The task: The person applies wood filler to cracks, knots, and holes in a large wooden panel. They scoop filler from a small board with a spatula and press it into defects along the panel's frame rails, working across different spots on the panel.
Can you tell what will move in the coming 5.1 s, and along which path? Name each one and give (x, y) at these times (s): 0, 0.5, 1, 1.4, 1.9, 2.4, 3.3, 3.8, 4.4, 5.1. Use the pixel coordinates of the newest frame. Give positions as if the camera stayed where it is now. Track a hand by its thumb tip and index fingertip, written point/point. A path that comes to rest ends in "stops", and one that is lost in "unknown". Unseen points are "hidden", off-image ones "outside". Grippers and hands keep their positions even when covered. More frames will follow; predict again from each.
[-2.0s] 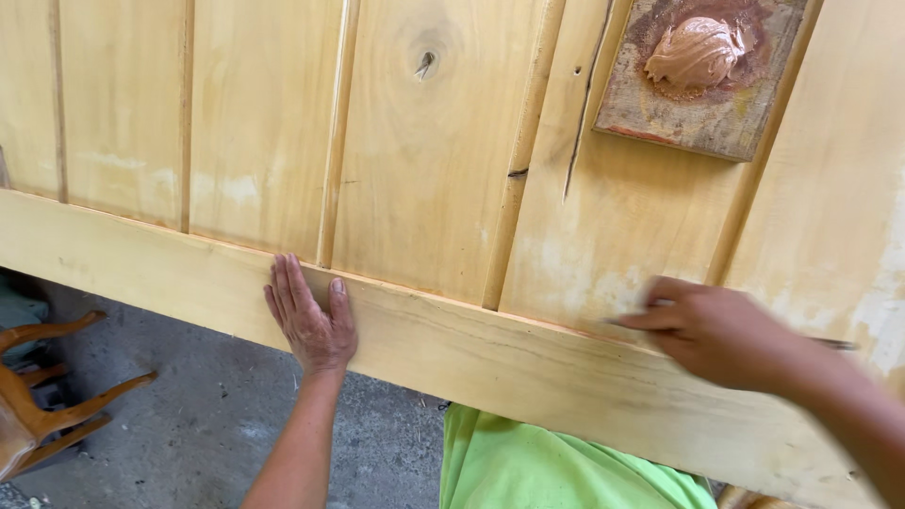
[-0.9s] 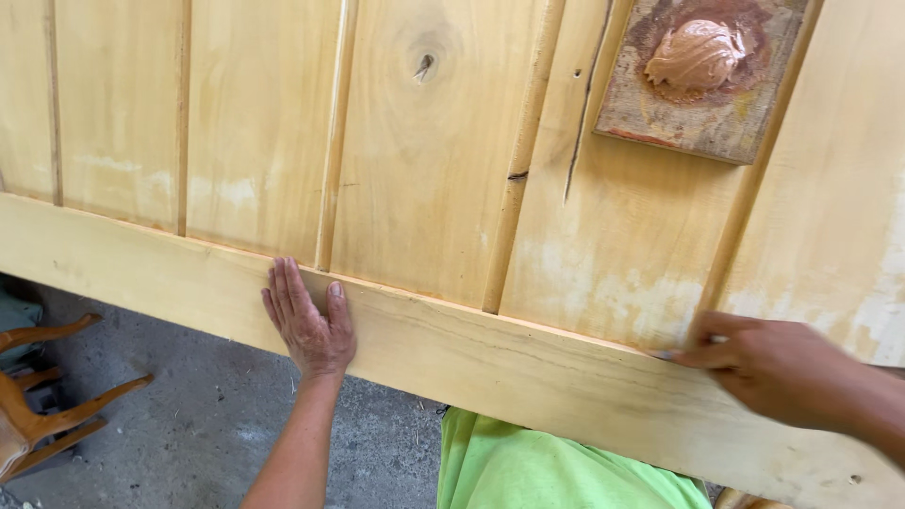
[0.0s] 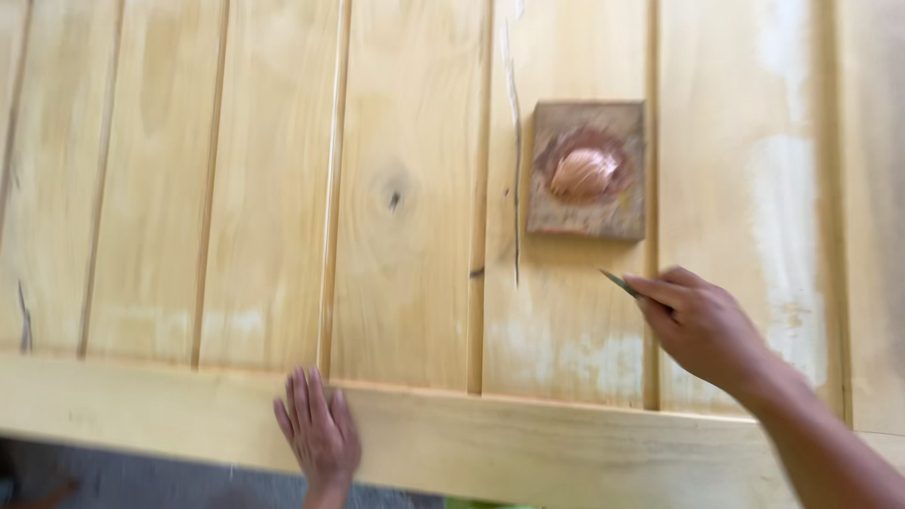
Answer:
narrow metal spatula: (665, 308) (639, 256) (497, 344) (554, 370) (531, 392) (547, 392) (548, 396) (545, 391) (545, 397) (546, 401)
left hand: (341, 392)/(310, 365) (354, 379)/(322, 353) (459, 363)/(465, 344) (564, 385)/(577, 368) (567, 408)/(588, 416) (582, 409)/(591, 413) (578, 425)/(610, 410) (588, 419)/(612, 424) (583, 425)/(595, 426) (584, 430)/(611, 423)
right hand: (644, 298)/(629, 281) (597, 232)/(586, 216) (500, 356)/(507, 309) (701, 431)/(760, 413) (716, 437)/(768, 427) (713, 439)/(764, 429) (716, 442)/(763, 432) stops

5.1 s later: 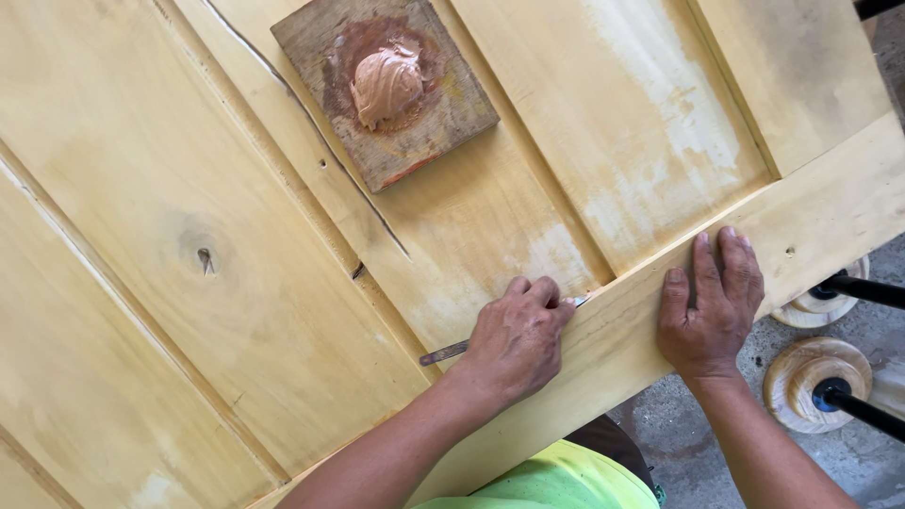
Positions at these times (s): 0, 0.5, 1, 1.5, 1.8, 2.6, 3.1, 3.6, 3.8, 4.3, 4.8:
narrow metal spatula: (505, 329) (457, 396) (520, 150) (489, 135) (471, 131) (736, 138) (700, 164) (705, 143) (708, 145) (678, 161) (668, 174)
left hand: (554, 330)/(572, 305) (455, 390)/(454, 365) (406, 416)/(364, 402) (417, 413)/(374, 393) (392, 422)/(350, 406) (401, 398)/(338, 435) (399, 394)/(336, 432) stops
right hand: (670, 262)/(700, 225) (491, 421)/(482, 370) (463, 138)/(448, 121) (435, 129)/(420, 115) (443, 126)/(426, 116) (696, 193)/(670, 220) (673, 207)/(644, 238) (665, 211)/(644, 239) (655, 205)/(637, 238) (634, 218)/(617, 246) (628, 230)/(607, 255)

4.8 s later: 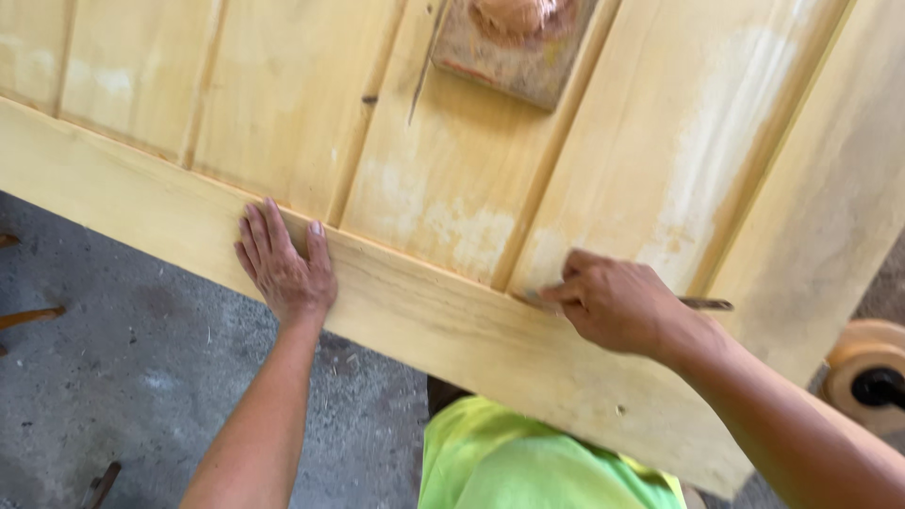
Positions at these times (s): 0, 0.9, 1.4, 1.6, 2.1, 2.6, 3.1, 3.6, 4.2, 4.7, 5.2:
narrow metal spatula: (626, 300) (760, 331) (736, 334) (726, 304) (685, 328) (721, 337) (730, 355) (769, 360) (787, 371) (691, 344) (598, 317)
right hand: (561, 302)/(532, 305) (675, 347)/(633, 342) (684, 349)/(618, 350) (665, 324)/(630, 332) (639, 335)/(591, 330) (647, 343)/(611, 343) (653, 345)/(608, 341) (675, 354)/(637, 354) (693, 363)/(665, 360) (633, 347)/(594, 337) (550, 312)/(520, 302)

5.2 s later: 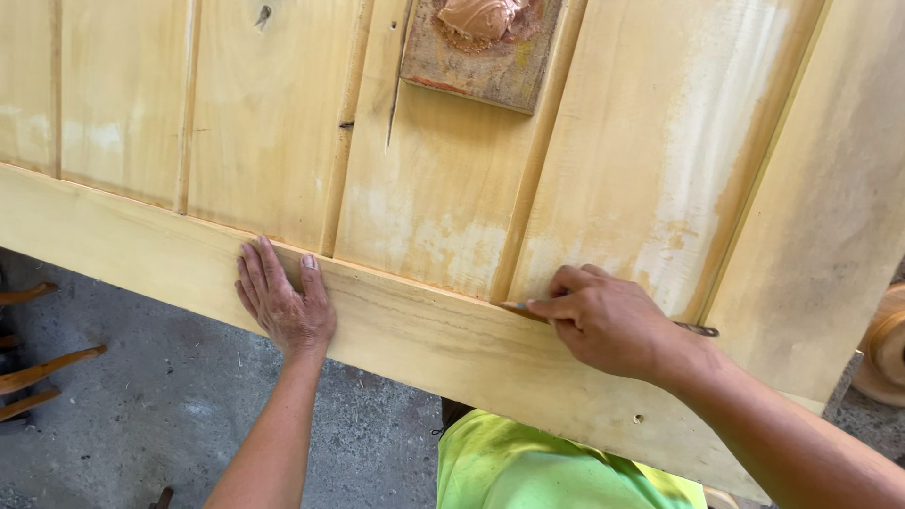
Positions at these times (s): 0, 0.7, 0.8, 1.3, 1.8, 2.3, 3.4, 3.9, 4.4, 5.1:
narrow metal spatula: (611, 318) (652, 324) (616, 317) (778, 340) (563, 143) (573, 146) (539, 302) (529, 293) (550, 290) (576, 320)
left hand: (310, 256)/(257, 237) (308, 256)/(257, 237) (308, 257)/(256, 237) (314, 255)/(264, 235) (334, 264)/(282, 230) (349, 293)/(307, 251) (573, 327)/(599, 330) (577, 329)/(601, 341) (590, 338)/(609, 348) (612, 348)/(636, 351)
right hand: (559, 319)/(528, 310) (593, 320)/(557, 304) (565, 316)/(532, 307) (713, 335)/(682, 323) (519, 108)/(513, 81) (535, 110)/(532, 90) (732, 401)/(811, 413) (722, 404)/(792, 413) (728, 401)/(791, 408) (731, 402)/(793, 408)

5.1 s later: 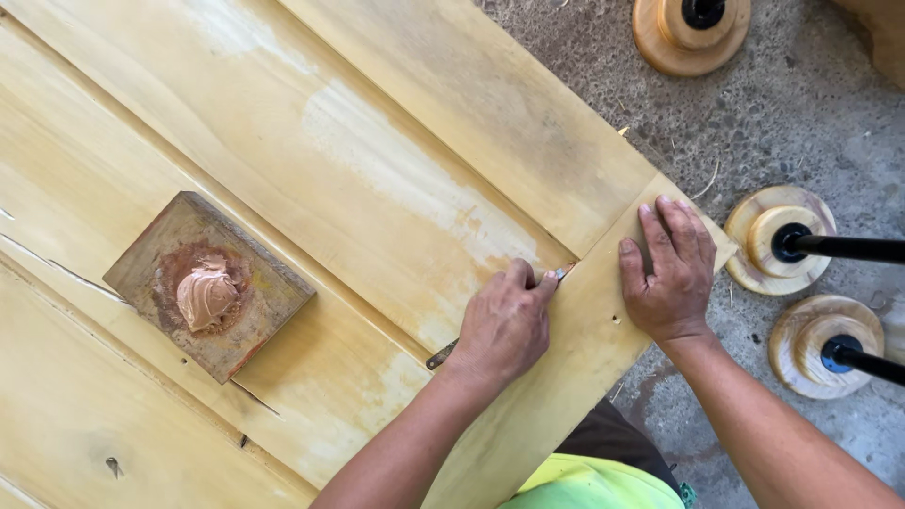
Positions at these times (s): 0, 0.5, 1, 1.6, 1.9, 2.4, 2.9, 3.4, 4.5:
narrow metal spatula: (501, 315) (489, 298) (498, 314) (508, 320) (468, 348) (507, 322) (501, 317) (463, 361) (435, 409)
left hand: (536, 299)/(550, 279) (528, 305)/(540, 277) (537, 294)/(555, 278) (546, 303)/(562, 283) (507, 333)/(529, 306) (542, 309)/(558, 280) (545, 301)/(561, 281) (499, 347)/(523, 325) (444, 408)/(445, 380)
right hand: (618, 232)/(640, 190) (618, 230)/(638, 191) (619, 229)/(638, 188) (622, 229)/(639, 188) (624, 229)/(641, 188) (624, 229)/(642, 188) (624, 229)/(640, 189) (625, 231)/(642, 190) (623, 268)/(630, 240)

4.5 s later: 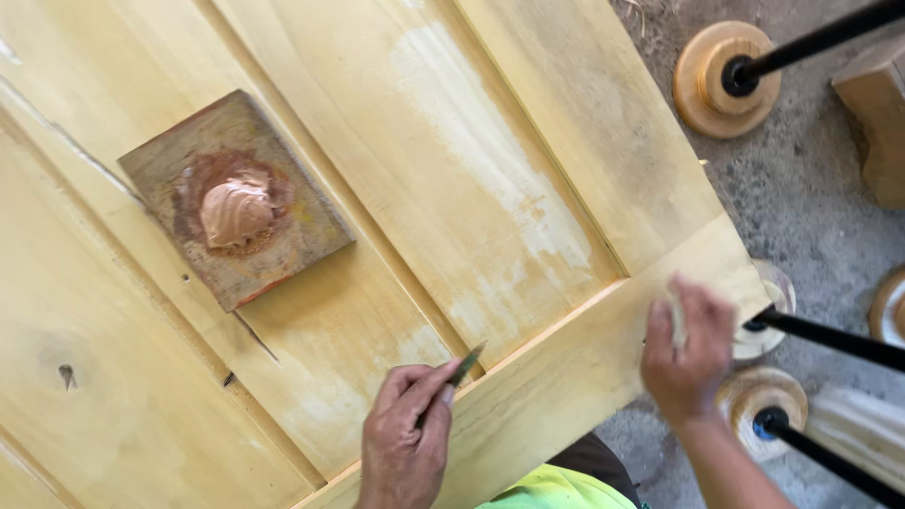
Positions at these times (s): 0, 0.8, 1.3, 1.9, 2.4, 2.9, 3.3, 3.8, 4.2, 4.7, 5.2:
narrow metal spatula: (438, 393) (379, 227) (384, 230) (758, 291) (781, 253) (753, 238) (740, 234) (537, 227) (375, 222) (368, 219) (343, 216)
left hand: (448, 394)/(454, 366) outside outside outside outside outside outside outside outside outside outside
right hand: (655, 297)/(669, 272) (327, 227)/(311, 217) (360, 234)/(355, 220) (688, 279)/(670, 262) (686, 263)/(667, 256) (689, 258)/(708, 263) (678, 259)/(693, 258) (504, 233)/(488, 208) (317, 225)/(300, 213) (304, 221)/(294, 208) (291, 227)/(271, 212)

